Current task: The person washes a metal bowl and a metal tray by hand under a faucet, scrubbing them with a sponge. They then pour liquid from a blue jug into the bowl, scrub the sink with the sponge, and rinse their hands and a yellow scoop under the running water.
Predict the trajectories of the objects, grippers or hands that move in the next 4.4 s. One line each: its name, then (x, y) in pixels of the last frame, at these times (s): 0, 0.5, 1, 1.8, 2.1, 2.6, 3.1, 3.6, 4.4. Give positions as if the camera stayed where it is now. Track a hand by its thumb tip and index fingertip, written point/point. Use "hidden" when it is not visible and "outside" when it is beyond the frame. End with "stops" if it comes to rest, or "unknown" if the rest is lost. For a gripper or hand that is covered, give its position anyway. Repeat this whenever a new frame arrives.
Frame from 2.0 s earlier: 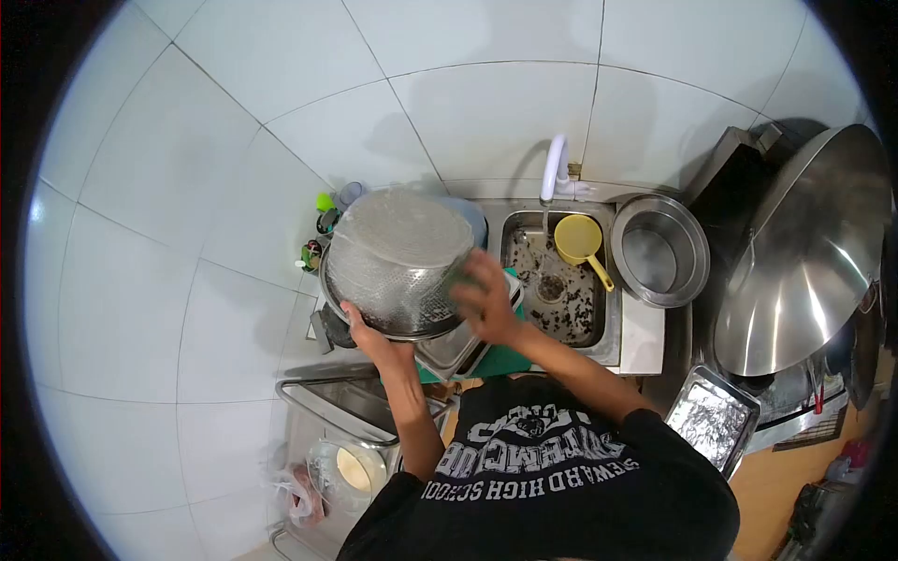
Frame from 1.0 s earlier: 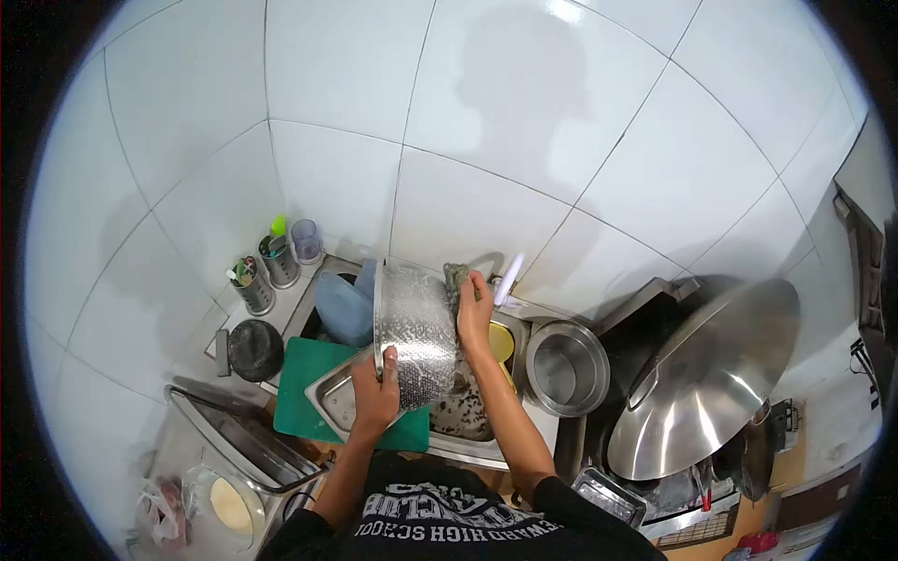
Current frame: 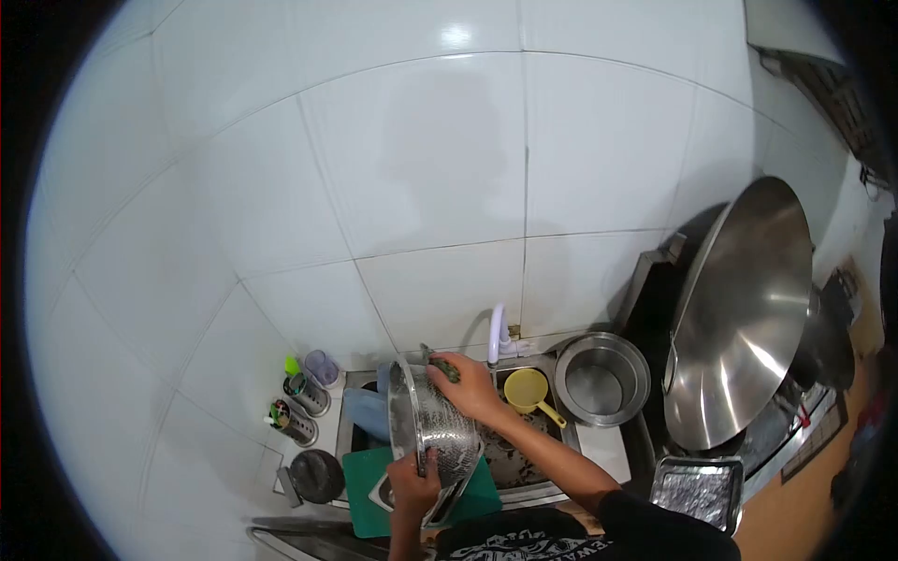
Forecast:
perforated metal bowl: (432, 421) (426, 430) (407, 431) (393, 434) (400, 441) (404, 459) stops
green scouring sponge: (443, 367) (436, 381) (453, 363) (469, 437) (532, 438) (529, 444) (516, 460) stops
left hand: (430, 455)/(427, 463) (428, 444)/(430, 451) (348, 456)/(360, 439) (378, 451)/(366, 445) (430, 469)/(420, 465) (438, 507)/(436, 495) (455, 503)/(457, 493) outside (493, 386)/(498, 395)
right hand: (429, 381)/(432, 363) (427, 384)/(429, 367) (461, 355)/(466, 348) (467, 445)/(463, 428) (523, 438)/(524, 430) (520, 440)/(529, 436) (522, 414)/(524, 404) (512, 394)/(511, 399) (513, 464)/(506, 449)

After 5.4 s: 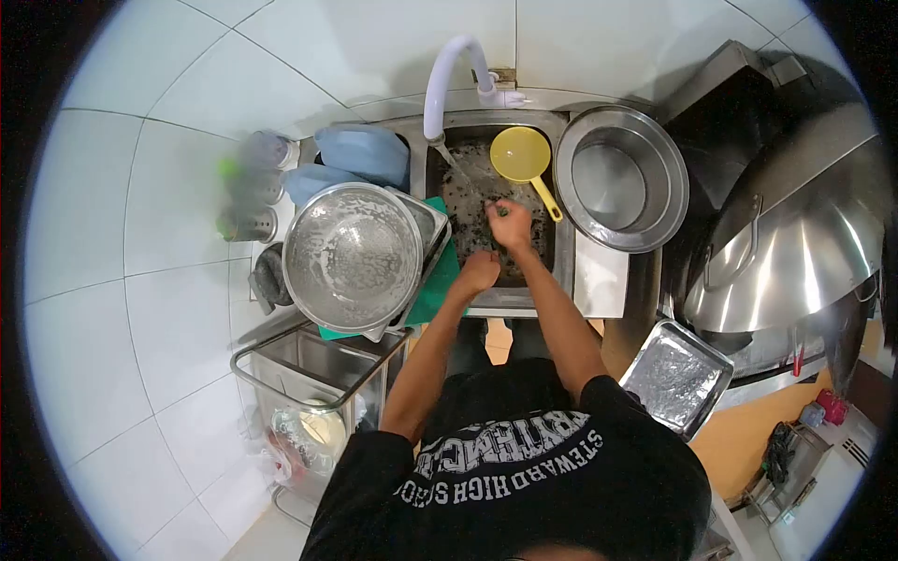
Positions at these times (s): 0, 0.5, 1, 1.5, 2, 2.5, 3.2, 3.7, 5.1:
green scouring sponge: (498, 210) (518, 214) (500, 258) (495, 227) (513, 249) (523, 249) (549, 272) (526, 238) (493, 231)
metal spoon: (495, 243) (495, 249) (490, 231) (463, 258) (438, 285) stops
metal spoon: hidden hidden hidden hidden hidden hidden hidden (498, 216) (479, 249)
left hand: (495, 255)/(491, 263) (491, 257)/(490, 276) (489, 265)/(487, 263) (488, 268)/(484, 272) (435, 301)/(434, 293) (486, 260)/(478, 247) (455, 144)/(447, 142) (482, 198)/(485, 194) (476, 261)/(476, 260)
right hand: (489, 199)/(495, 205) (514, 188)/(513, 191) (498, 217)/(489, 217) (480, 215)/(489, 231) (510, 220)/(509, 222) (536, 224)/(520, 233) (566, 251)/(541, 253) (542, 227)/(530, 213) (486, 206)/(497, 209)

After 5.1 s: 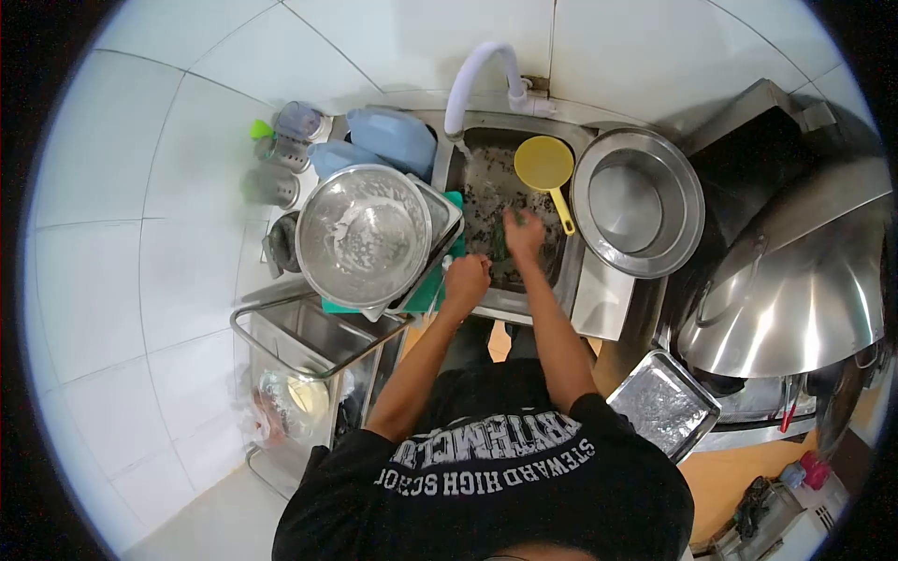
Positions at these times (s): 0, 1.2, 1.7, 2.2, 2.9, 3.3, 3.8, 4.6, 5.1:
green scouring sponge: (504, 233) (514, 227) (484, 189) (493, 179) (470, 161) (476, 138) (467, 162) (487, 182) (484, 161)
metal spoon: (487, 248) (437, 277) stops
left hand: (482, 260)/(483, 259) (437, 299)/(439, 282) (498, 183)/(477, 174) (488, 164)/(494, 184) (462, 151)/(472, 142) (470, 134)/(477, 118) (457, 155)/(478, 144) (459, 192)/(476, 182) (417, 185)/(433, 176)
right hand: (501, 209)/(512, 213) (531, 213)/(509, 221) (509, 198)/(510, 198) (492, 173)/(495, 166) (456, 170)/(460, 153) (460, 150)/(475, 127) (468, 146)/(470, 137) (487, 156)/(494, 154) (485, 125)/(477, 130)

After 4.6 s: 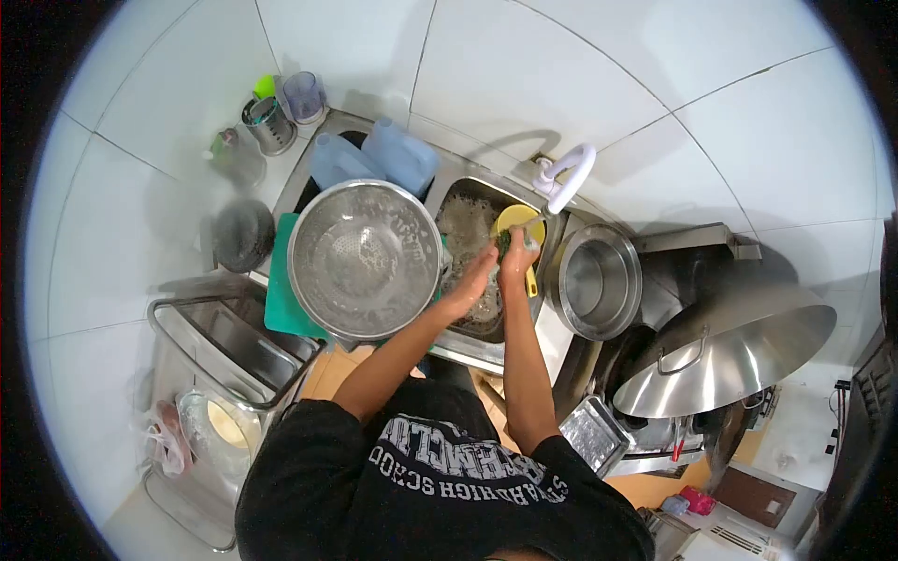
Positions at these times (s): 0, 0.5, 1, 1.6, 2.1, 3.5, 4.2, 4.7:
green scouring sponge: (504, 243) (519, 227) (482, 325) (513, 327) (500, 318) (495, 328) (495, 331) (491, 336)
yellow plastic scoop: (521, 226) (521, 226) (521, 226) (507, 237) (515, 220) (515, 239) (521, 276) (542, 290)
left hand: (492, 248)/(491, 238) (461, 231)/(461, 223) (518, 262)/(513, 256) (495, 258)/(489, 259) (487, 264)/(482, 245) (488, 294)/(484, 272) (498, 299)/(491, 313) (511, 320)/(500, 327)
right hand: (515, 222)/(515, 220) (533, 198)/(518, 198) (490, 300)/(480, 301) (525, 306)/(517, 307) (512, 297)/(503, 298) (508, 310)/(497, 307) stops

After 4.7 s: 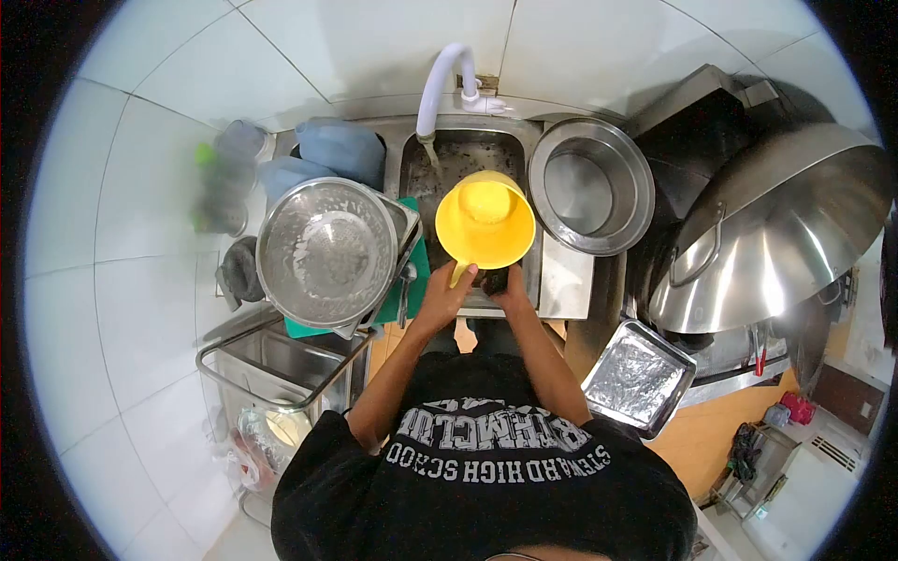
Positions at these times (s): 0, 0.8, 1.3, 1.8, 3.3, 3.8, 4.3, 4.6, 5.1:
green scouring sponge: (494, 280) (506, 252) (509, 255) (502, 268) hidden hidden hidden hidden hidden
yellow plastic scoop: (485, 220) (477, 231) (469, 238) (459, 239) (478, 223) (481, 215) (479, 213) (489, 216) (490, 192)
left hand: (473, 262)/(470, 273) (466, 262)/(462, 264) (460, 269)/(454, 272) (448, 278)/(445, 274) (462, 271)/(455, 265) (473, 254)/(466, 253) (460, 276)/(457, 237) (454, 271)/(460, 233) (477, 235)/(481, 232)
right hand: (504, 248)/(490, 248) (516, 231)/(508, 232) (519, 226)/(510, 227) (508, 237)/(508, 236) (481, 230)/(472, 216) (485, 222)/(491, 209) (489, 257)/(496, 247) (500, 256)/(501, 251) (508, 260)/(506, 257)

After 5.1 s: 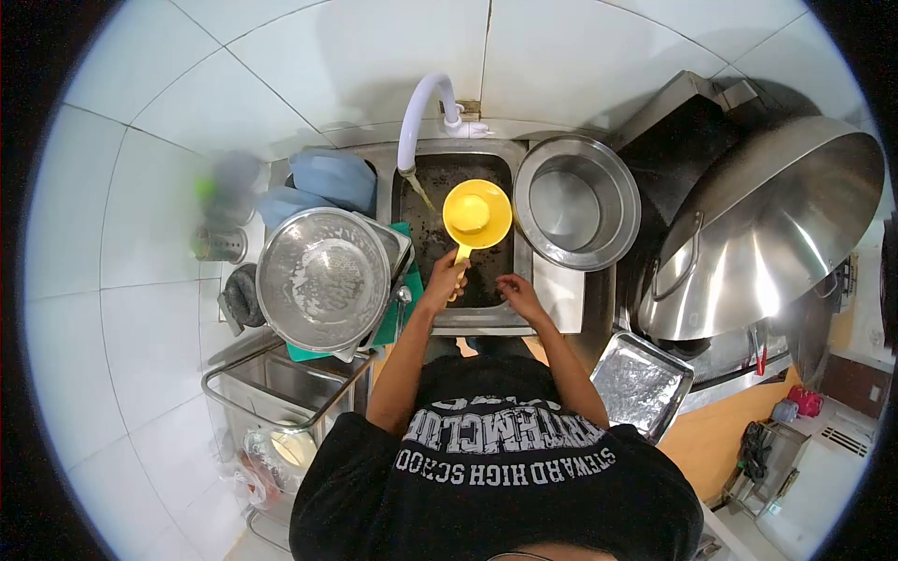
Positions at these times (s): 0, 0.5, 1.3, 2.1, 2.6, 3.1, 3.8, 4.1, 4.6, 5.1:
yellow plastic scoop: (477, 215) (472, 225) (417, 181) (460, 255) (462, 269) (444, 272) (589, 190) (582, 194) (578, 186) (578, 186)
left hand: (466, 258)/(470, 254) (453, 255)/(463, 265) (426, 240)/(414, 223) (443, 297)/(443, 301) (431, 308)/(429, 315) (419, 322)/(422, 325) (573, 217)/(572, 222) (565, 217)/(563, 212) (418, 178)/(431, 166) (417, 186)/(438, 171)
right hand: (498, 280)/(497, 276) (503, 260)/(495, 260) (449, 242)/(429, 207) (454, 221)/(454, 206) (508, 245)/(505, 234) (543, 215)/(542, 202) (586, 256)/(585, 249) (583, 264)/(580, 257) (425, 186)/(423, 174) (436, 206)/(440, 178)

